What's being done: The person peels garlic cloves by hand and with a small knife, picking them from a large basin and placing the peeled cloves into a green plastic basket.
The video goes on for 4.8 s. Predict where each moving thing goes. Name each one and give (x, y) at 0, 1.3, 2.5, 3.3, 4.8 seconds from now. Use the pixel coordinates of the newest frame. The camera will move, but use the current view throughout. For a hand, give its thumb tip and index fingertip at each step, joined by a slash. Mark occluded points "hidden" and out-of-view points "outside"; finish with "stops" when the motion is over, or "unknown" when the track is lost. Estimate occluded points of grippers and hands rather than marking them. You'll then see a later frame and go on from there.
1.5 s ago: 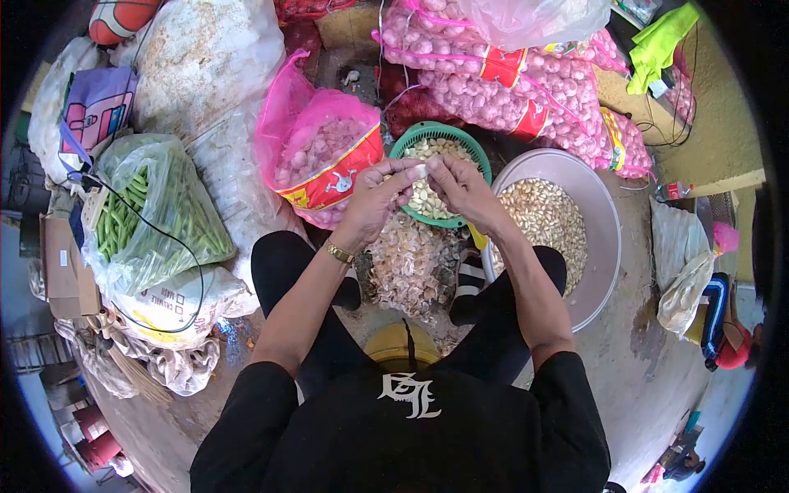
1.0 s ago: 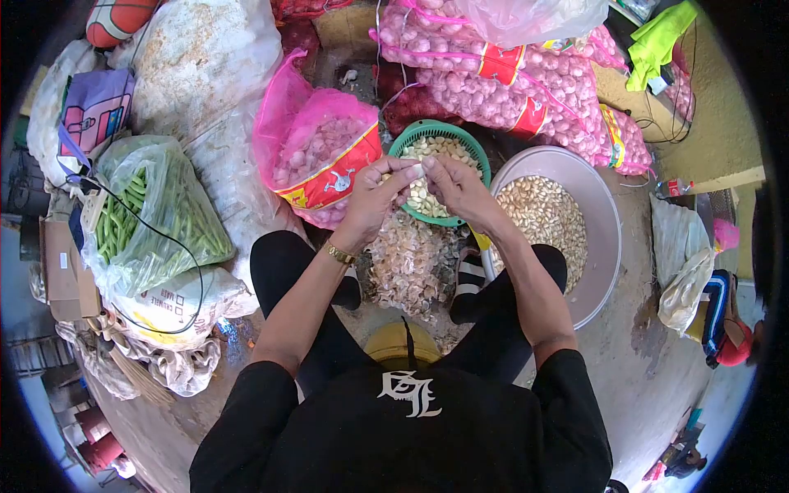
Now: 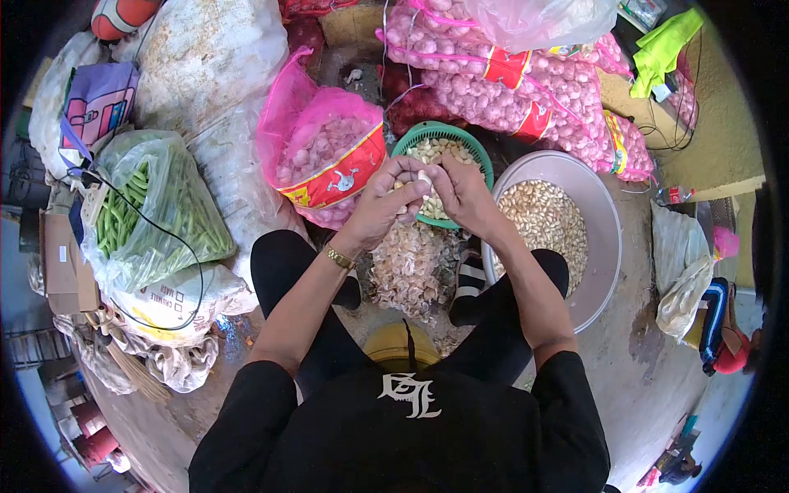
small yellow knife: hidden (488, 225) (453, 187) (462, 179) (457, 181)
garlic clove: (423, 180) (387, 149) (416, 157) (415, 155) (415, 169)
garlic clove: hidden (368, 189) (391, 196) (391, 195) (385, 198)
left hand: (425, 185)/(424, 172) (378, 154)/(393, 139) (406, 162)/(416, 148) (407, 162)/(413, 147) (404, 167)/(418, 164)
right hand: (429, 171)/(439, 179) (409, 243)/(418, 231) (428, 176)/(425, 161) (430, 170)/(430, 162) (430, 179)/(428, 167)

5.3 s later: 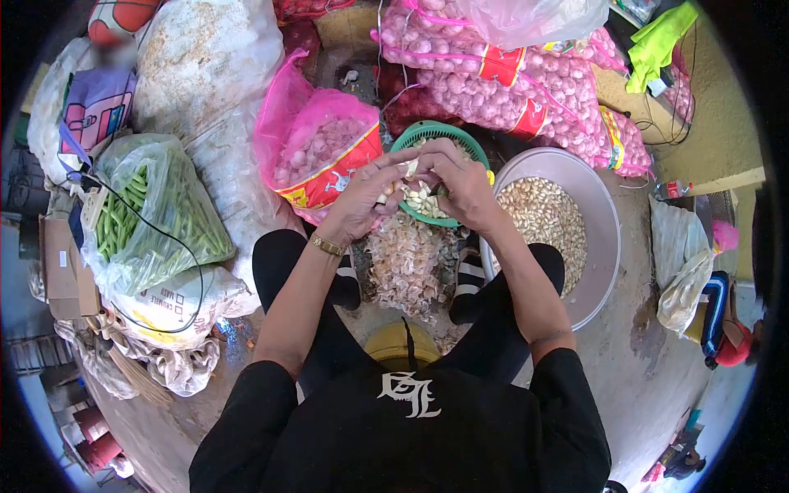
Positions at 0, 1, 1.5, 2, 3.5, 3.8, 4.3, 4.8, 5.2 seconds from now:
small yellow knife: (488, 177) (456, 178) (450, 178) (474, 160) (450, 183) (447, 173) (460, 208) (463, 220) (473, 226)
garlic clove: (381, 198) (377, 193) (377, 195) (378, 197) (398, 179) (396, 184) (388, 188) (391, 191) (394, 194)
left hand: (405, 165)/(417, 163) (399, 162)/(405, 155) (405, 166)/(406, 159) (395, 160)/(409, 160) (398, 139)/(423, 143) (401, 147)/(422, 145) (406, 154)/(416, 149) (419, 163)/(421, 156) (419, 164)/(423, 160)
right hand: (432, 190)/(426, 166) (424, 171)/(422, 160) (424, 176)/(426, 172) (446, 150)/(448, 149) (421, 183)/(425, 167) (420, 169)/(421, 156) (443, 147)/(437, 157) (437, 145)/(430, 174) (436, 146)/(437, 177)

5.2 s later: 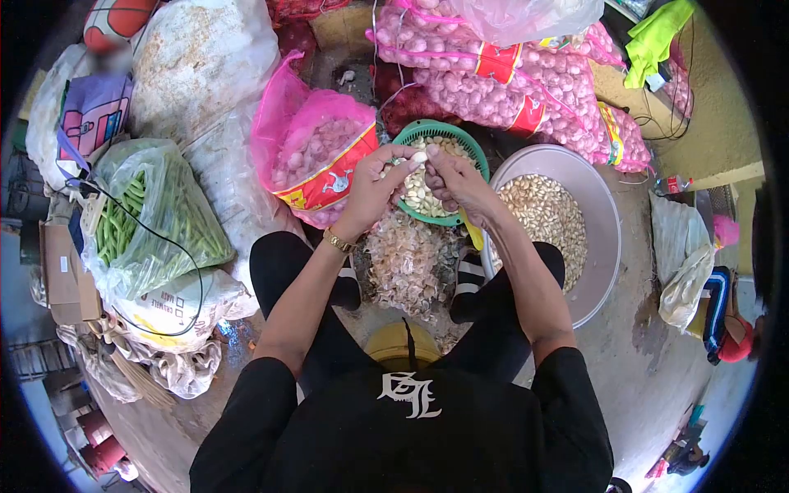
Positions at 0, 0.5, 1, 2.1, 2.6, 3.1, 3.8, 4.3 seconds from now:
small yellow knife: (470, 226) (473, 226) (416, 170) (452, 165) (463, 212) (430, 147) hidden hidden
garlic clove: (418, 158) (421, 161) (403, 154) (403, 150) (408, 149) (413, 152) (413, 159) (415, 161)
left hand: (414, 164)/(418, 159) (421, 172)/(426, 158) (399, 158)/(402, 149) (391, 153)/(405, 143) (402, 154)/(411, 149) (405, 155)/(412, 151) (409, 161)/(414, 159) (410, 162)/(420, 153)
right hand: (430, 146)/(433, 177) (431, 148)/(428, 159) (419, 176)/(426, 179) (426, 152)/(427, 144) (440, 144)/(435, 148) (424, 157)/(431, 147) (422, 162)/(429, 163) (425, 162)/(433, 160)

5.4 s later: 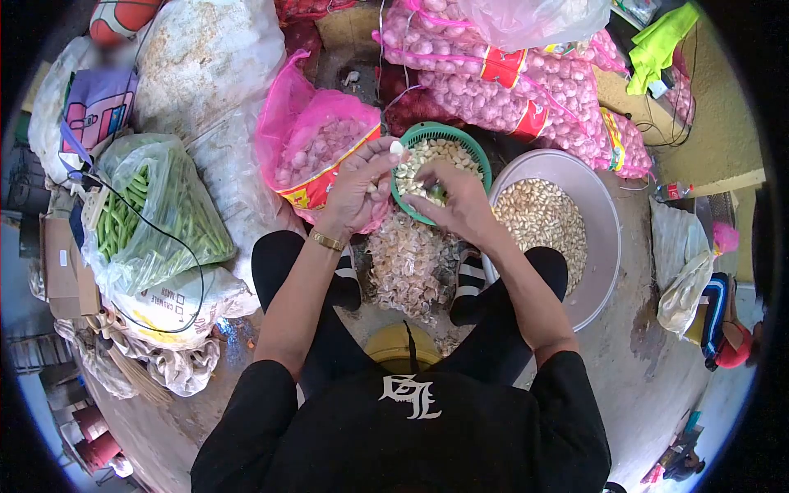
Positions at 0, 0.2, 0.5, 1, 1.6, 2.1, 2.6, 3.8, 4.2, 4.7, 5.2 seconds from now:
small yellow knife: (436, 192) (445, 178) (447, 176) (442, 181) (453, 176) (450, 171) (448, 173) (455, 176) (449, 179) (441, 205) (450, 172)
garlic clove: (396, 149) (409, 156) (407, 154) (394, 144) (408, 151) (415, 155) (415, 155) (414, 165) (412, 165) (397, 149) (412, 155)
left hand: (393, 156)/(396, 143) (404, 165)/(407, 151) (407, 163)/(406, 150) (390, 151)/(390, 136) (407, 159)/(405, 147) (411, 162)/(412, 152) (414, 160)/(417, 152) (407, 165)/(418, 157) (406, 166)/(415, 162) (384, 145)/(400, 139) (404, 152)/(411, 150)
right hand: (412, 201)/(417, 176) (415, 176)/(420, 157) (424, 172)/(423, 162) (417, 187)/(423, 183) (426, 168)/(426, 156) (426, 166)/(427, 161) (429, 170)/(431, 160) (428, 169)/(429, 158) (428, 179)/(429, 165) (423, 212)/(423, 203) (424, 166)/(429, 153)

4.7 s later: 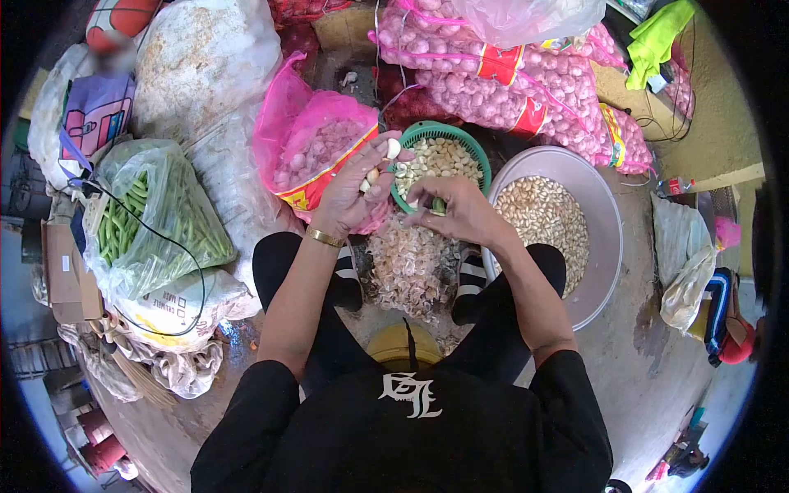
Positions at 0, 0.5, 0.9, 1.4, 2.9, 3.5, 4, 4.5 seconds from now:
small yellow knife: (438, 205) (446, 171) (451, 186) (456, 179) (433, 217) (455, 183) (461, 205) (456, 217)
garlic clove: (392, 149) (408, 155) (414, 156) (406, 152) hidden hidden hidden hidden
garlic clove: (372, 176) hidden hidden hidden hidden (422, 167) (414, 157) (397, 161)
garlic clove: (365, 186) (381, 191) (398, 194) (383, 192) (386, 188) (407, 181) (387, 191) (377, 188)
left hand: (379, 145)/(395, 139) (399, 152)/(407, 150) (409, 155)/(414, 152) (396, 150)/(406, 149) (396, 146)/(403, 154) (410, 141)/(428, 145) (411, 163)/(419, 147) (389, 148)/(395, 155)
right hand: (419, 212)/(420, 203) (420, 166)/(425, 153) (425, 155)/(420, 152) (426, 171)/(425, 159) (414, 227)/(412, 216) (428, 177)/(432, 162) (419, 166)/(419, 155) (429, 158)/(424, 164)

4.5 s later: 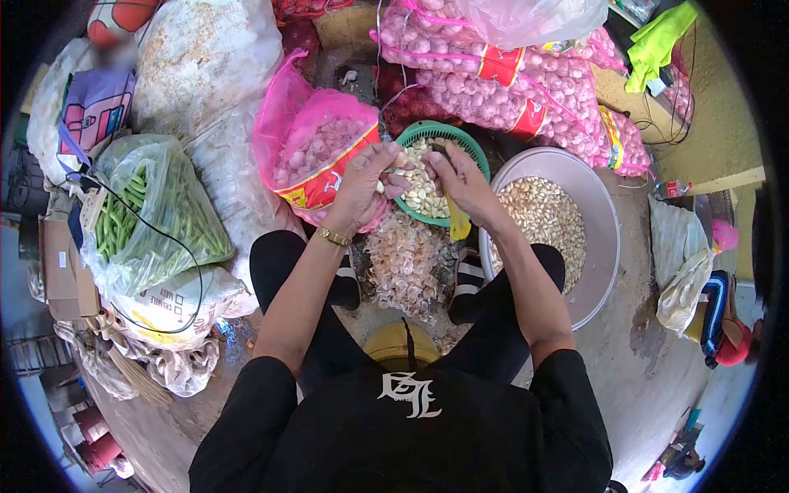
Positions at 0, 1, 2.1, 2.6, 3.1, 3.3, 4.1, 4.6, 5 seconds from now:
small yellow knife: (456, 216) hidden (420, 201) (482, 216) (484, 219) (475, 216) (437, 203) (457, 190) (457, 188)
garlic clove: (398, 159) (409, 170) (390, 156) (389, 148) (388, 151) (389, 152) (401, 158) (415, 171) (412, 161)
garlic clove: (378, 186) hidden (366, 185) (361, 187) (362, 185) (364, 185) (369, 190) (378, 194) (384, 196)
left hand: (391, 146)/(397, 153) (410, 153)/(404, 170) (383, 152)/(393, 143) (382, 154)/(392, 141) (380, 152)/(391, 146) (381, 151)/(392, 145) (387, 156)/(397, 152) (405, 167)/(409, 158) (397, 161)/(405, 158)
right hand: (431, 157)/(425, 163) (410, 180)/(418, 180) (412, 210)/(426, 200) (410, 237)/(414, 221) (403, 235)/(411, 208) (399, 225)/(412, 206) (411, 211)/(408, 187) (426, 164)/(421, 165) (420, 171)/(418, 161)

